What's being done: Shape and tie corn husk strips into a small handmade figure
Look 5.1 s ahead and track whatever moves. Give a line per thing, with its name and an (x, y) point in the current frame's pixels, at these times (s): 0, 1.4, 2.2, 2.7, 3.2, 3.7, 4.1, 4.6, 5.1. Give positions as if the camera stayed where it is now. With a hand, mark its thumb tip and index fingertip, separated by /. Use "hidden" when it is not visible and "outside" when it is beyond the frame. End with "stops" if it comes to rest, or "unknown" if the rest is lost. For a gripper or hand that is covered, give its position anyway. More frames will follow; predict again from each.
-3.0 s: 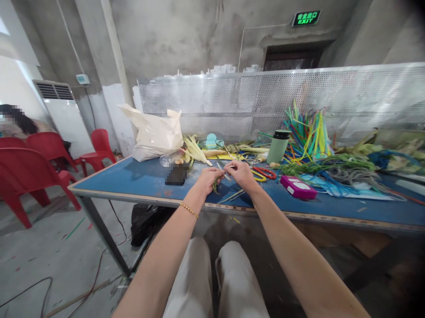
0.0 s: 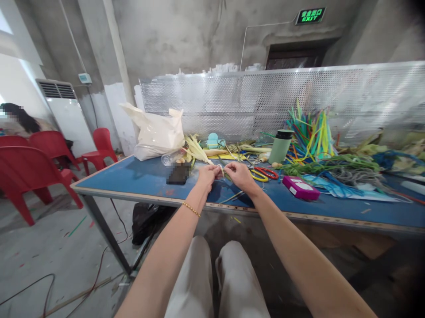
small corn husk figure: (222, 172) (223, 176) (220, 177) (220, 180) (220, 181) (217, 171) stops
left hand: (225, 167)/(222, 171) (231, 169)/(225, 170) (229, 171)/(224, 174) (228, 175)/(225, 174) (227, 178)/(225, 177) (221, 161)/(216, 166) (222, 165)/(217, 167) (225, 166)/(220, 167) (221, 164)/(217, 167)

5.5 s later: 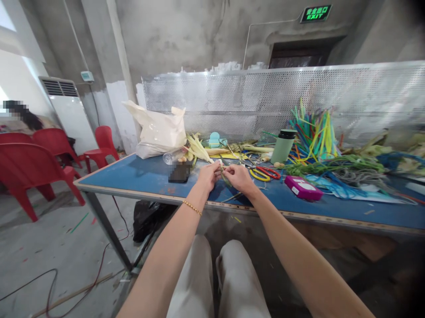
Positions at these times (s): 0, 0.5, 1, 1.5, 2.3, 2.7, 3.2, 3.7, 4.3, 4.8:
right hand: (224, 173)/(225, 176) (222, 173)/(223, 177) (221, 173)/(223, 177) (224, 165)/(228, 169) (228, 169)/(225, 170) (228, 169)/(227, 172) (228, 170)/(226, 172) (225, 165)/(228, 165) (222, 168)/(227, 171) (222, 167)/(226, 170)

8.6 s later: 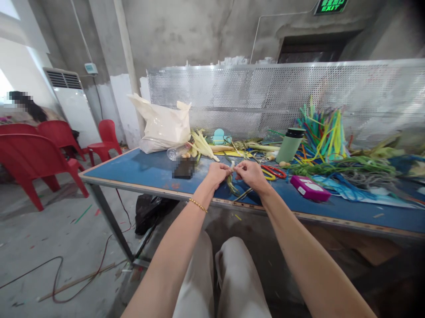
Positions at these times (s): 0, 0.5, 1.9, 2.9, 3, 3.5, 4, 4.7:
left hand: (235, 172)/(232, 173) (238, 167)/(235, 170) (234, 170)/(233, 172) (236, 171)/(231, 175) (235, 171)/(232, 174) (237, 169)/(236, 171) (235, 172)/(234, 175) (236, 165)/(233, 163)

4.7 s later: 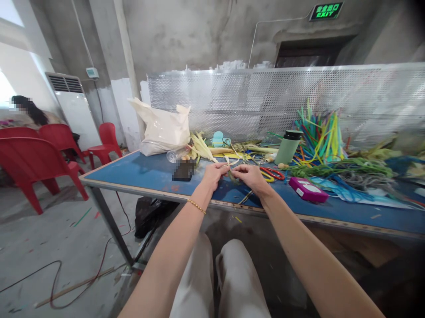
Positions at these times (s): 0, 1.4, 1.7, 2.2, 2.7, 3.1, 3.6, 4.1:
small corn husk figure: (230, 172) (228, 174) (231, 176) (233, 177) (232, 176) (234, 175) (243, 168) (240, 173)
left hand: (233, 168)/(231, 166) (231, 168)/(228, 168) (235, 171)/(232, 171) (238, 177)/(238, 175) (233, 178)/(236, 174) (236, 165)/(233, 173) (238, 172)/(234, 175) (240, 173)/(236, 175)
right hand: (229, 171)/(232, 174) (237, 160)/(239, 169) (231, 165)/(234, 168) (236, 162)/(239, 168) (234, 167)/(239, 171) (237, 163)/(241, 167) (245, 158)/(251, 163) (238, 161)/(243, 166)

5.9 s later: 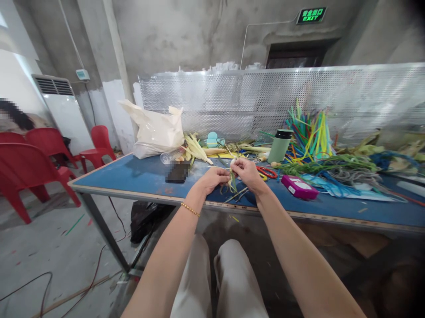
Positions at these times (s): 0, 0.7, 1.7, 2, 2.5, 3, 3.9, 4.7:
small corn husk figure: (232, 176) (231, 174) (230, 175) (229, 177) (227, 179) (227, 177) (218, 174) (221, 173)
left hand: (234, 180)/(229, 181) (229, 181)/(228, 180) (231, 174)/(228, 176) (232, 174)/(227, 177) (235, 170)/(229, 173) (232, 170)/(227, 173) (228, 162)/(223, 163) (230, 165)/(226, 164)
right hand: (227, 165)/(235, 169) (227, 165)/(233, 169) (228, 165)/(234, 169) (228, 166)/(233, 170) (226, 167)/(231, 170) (226, 165)/(232, 170) (237, 150)/(235, 157) (226, 161)/(227, 165)

